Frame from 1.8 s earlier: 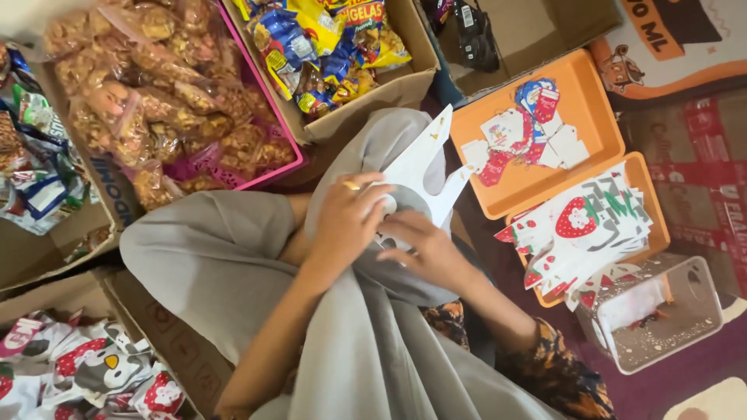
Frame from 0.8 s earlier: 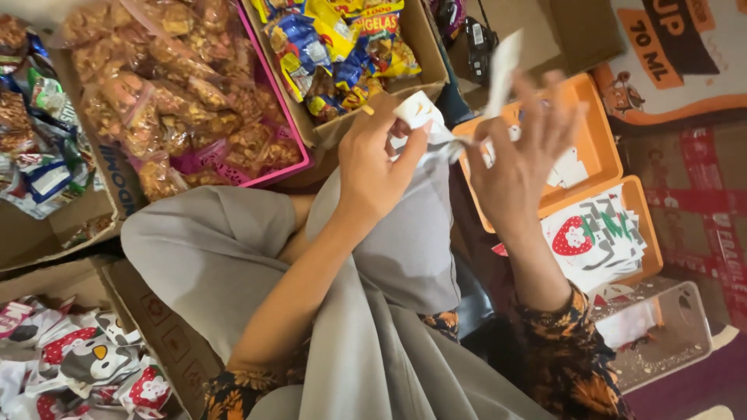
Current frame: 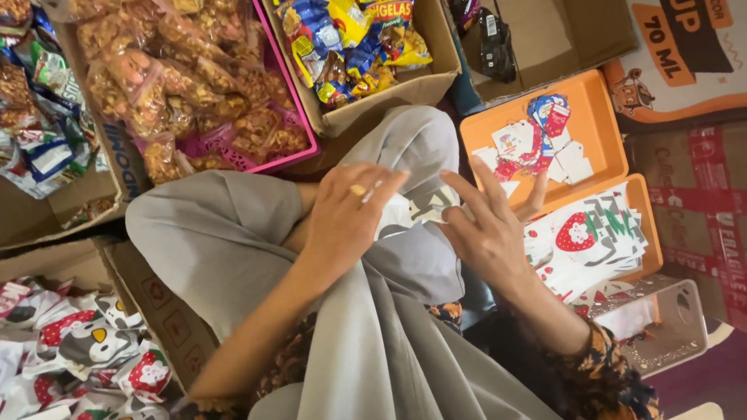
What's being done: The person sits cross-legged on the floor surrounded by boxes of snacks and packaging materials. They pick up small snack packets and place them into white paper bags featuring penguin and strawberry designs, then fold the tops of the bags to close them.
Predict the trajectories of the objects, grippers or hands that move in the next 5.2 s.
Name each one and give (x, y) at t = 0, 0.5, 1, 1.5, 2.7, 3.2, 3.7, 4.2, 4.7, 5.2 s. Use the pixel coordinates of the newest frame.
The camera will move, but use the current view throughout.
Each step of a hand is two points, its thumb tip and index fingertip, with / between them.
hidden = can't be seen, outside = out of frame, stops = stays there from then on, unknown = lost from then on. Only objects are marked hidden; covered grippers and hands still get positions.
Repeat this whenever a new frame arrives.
white penguin gift bag: (411, 212) (427, 193) (423, 142) (414, 160) (391, 157) (355, 135) (356, 142) (264, 151) (241, 148) (248, 153)
left hand: (384, 190)/(404, 174) (401, 183)/(391, 181) (400, 178)/(395, 182) (376, 197)/(372, 196) (349, 199)/(378, 171) (335, 181)/(354, 169) (339, 157)/(348, 149) (239, 181)/(240, 155) (215, 159)/(216, 142) (221, 157)/(223, 140)
right hand: (436, 211)/(449, 220) (444, 166)/(452, 171) (465, 165)/(465, 173) (453, 192)/(458, 197) (417, 202)/(374, 179) (391, 152)/(402, 155) (381, 147)/(377, 128) (294, 152)/(275, 139) (274, 103)/(274, 78) (264, 94)/(264, 29)

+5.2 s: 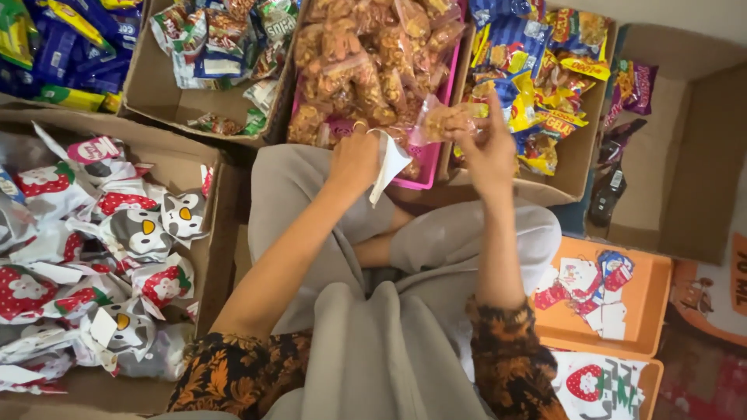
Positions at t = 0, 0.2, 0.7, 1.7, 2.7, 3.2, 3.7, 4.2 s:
white penguin gift bag: (389, 163) (404, 175) (437, 200) (451, 188) (395, 160) (341, 158) (258, 118) (232, 39)
clear packet of orange crackers: (451, 121) (451, 166) (418, 194) (403, 197) hidden hidden hidden hidden
left hand: (368, 154)/(376, 142) (399, 166)/(378, 149) (398, 212)/(410, 176) (386, 201)/(410, 166) (355, 194)/(388, 160) (321, 177)/(329, 140) (221, 105)/(223, 90) (241, 45)/(206, 19)
right hand: (455, 137)/(493, 95) (459, 187)/(475, 134) (408, 208)/(421, 182) (410, 187)/(412, 175) (376, 154)/(379, 155) (343, 152)/(336, 143) (282, 100)/(283, 82) (254, 56)/(269, 29)

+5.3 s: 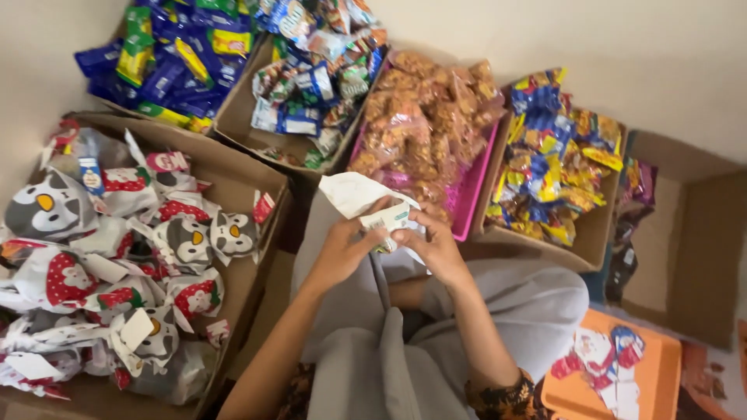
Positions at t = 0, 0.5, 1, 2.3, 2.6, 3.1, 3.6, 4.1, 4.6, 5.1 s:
white penguin gift bag: (362, 201) (412, 237) (394, 241) (383, 220) (372, 217) (325, 183) (226, 91) (207, 80) (220, 98) (289, 185)
green and white snack packet: (389, 222) (442, 241) (412, 241) (399, 234) hidden hidden hidden hidden hidden hidden
yellow and green wafer packet: (196, 124) (196, 124) (196, 124) (196, 124) (196, 124) (196, 124) (176, 108) (147, 87) (104, 55) (292, 191)
left hand: (387, 229)/(392, 208) (411, 248)/(423, 226) (401, 249)/(406, 224) (379, 231)/(396, 215) (379, 228)/(398, 209) (329, 202)/(342, 185) (172, 90)/(162, 65) (213, 120)/(212, 120) (120, 62)/(120, 63) (304, 194)/(300, 181)
right hand: (389, 238)/(395, 223) (439, 246)/(441, 233) (410, 250)/(413, 240) (401, 229)/(406, 220) (390, 239)/(397, 228) (365, 184)/(361, 176) (250, 97)/(252, 78) (219, 75)/(219, 61) (232, 88)/(230, 76) (296, 199)/(300, 171)

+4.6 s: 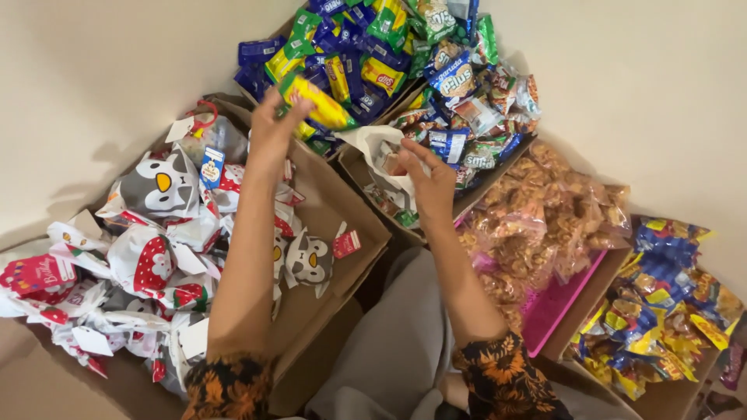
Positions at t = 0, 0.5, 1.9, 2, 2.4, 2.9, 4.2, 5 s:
white penguin gift bag: (383, 157) (422, 278) (500, 405) (499, 406) (484, 398) (469, 374) (532, 409) outside
yellow and green wafer packet: (316, 103) (441, 306) (541, 409) (533, 408) (493, 397) (486, 398) outside hidden
left hand: (313, 98)/(306, 93) (443, 303)/(436, 279) (483, 397)/(488, 378) (484, 387)/(490, 375) (499, 400)/(507, 393) outside/(487, 372) outside/(557, 412) outside
right hand: (400, 153)/(402, 140) (422, 293)/(433, 262) (511, 397)/(523, 384) (504, 403)/(515, 390) (499, 401)/(499, 395) (472, 416)/(486, 394) (536, 416)/(549, 410) outside

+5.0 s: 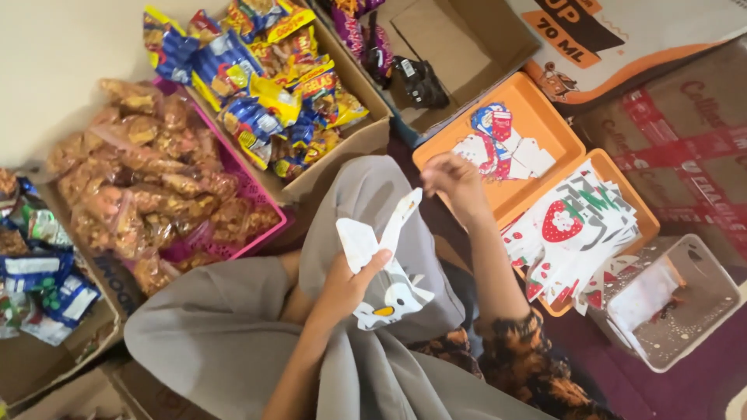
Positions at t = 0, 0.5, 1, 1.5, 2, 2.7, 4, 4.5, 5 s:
white penguin gift bag: (383, 286) (390, 274) (382, 281) (340, 302) (332, 310) (348, 298) (349, 278) (339, 289) (340, 281)
small white gift tag: (436, 174) (459, 153) (438, 173) (372, 230) (377, 248) (370, 253) (344, 273) (334, 271) (345, 270)
left hand: (386, 260)/(383, 244) (397, 244)/(393, 231) (387, 244)/(381, 234) (340, 262)/(335, 257) (335, 274)/(331, 291) (352, 256)/(343, 282) (355, 258)/(346, 266) (354, 264)/(345, 252) (330, 277)/(336, 285)
right hand: (421, 174)/(425, 165) (456, 161)/(468, 153) (424, 179)/(433, 167) (391, 248)/(370, 247) (373, 234)/(374, 225) (370, 226)/(369, 222) (346, 258)/(349, 239) (342, 260)/(356, 265) (363, 239)/(375, 221)

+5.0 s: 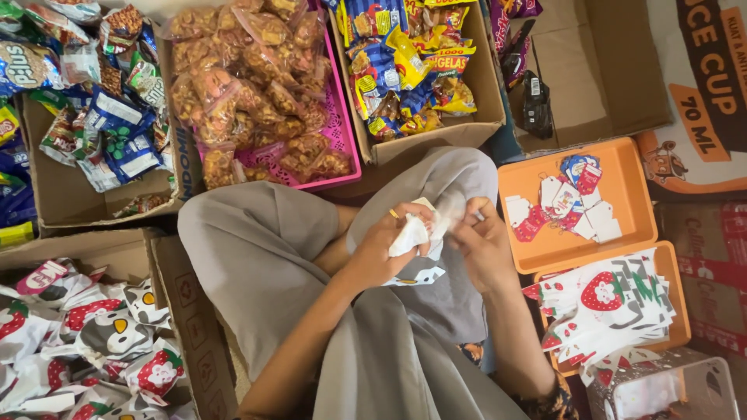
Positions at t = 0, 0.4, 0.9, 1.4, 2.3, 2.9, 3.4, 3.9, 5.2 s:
white penguin gift bag: (418, 251) (411, 253) (424, 245) (418, 265) (388, 232) (135, 355) (122, 238) hidden hidden
small white gift tag: (437, 243) (426, 250) hidden hidden (396, 190) (116, 324) (101, 209) hidden hidden
white strawberry gift bag: (605, 293) (605, 293) (605, 293) (605, 293) (605, 293) (605, 293) (605, 293) (605, 293) (634, 302)
left hand: (418, 242)/(424, 252) (418, 220)/(425, 231) (419, 240)/(422, 202) (414, 244)/(434, 248) (335, 248)/(347, 245) (47, 404)/(81, 367) (100, 244)/(60, 249) (184, 238)/(157, 224) (231, 193)/(219, 190)
right hand: (450, 223)/(470, 212) (421, 242)/(424, 224) (435, 220)/(447, 208) (436, 247)/(430, 262) (445, 181)/(452, 170) (458, 114)/(481, 116) (578, 229)/(609, 253) (477, 137)/(479, 131) (660, 271)/(665, 280)

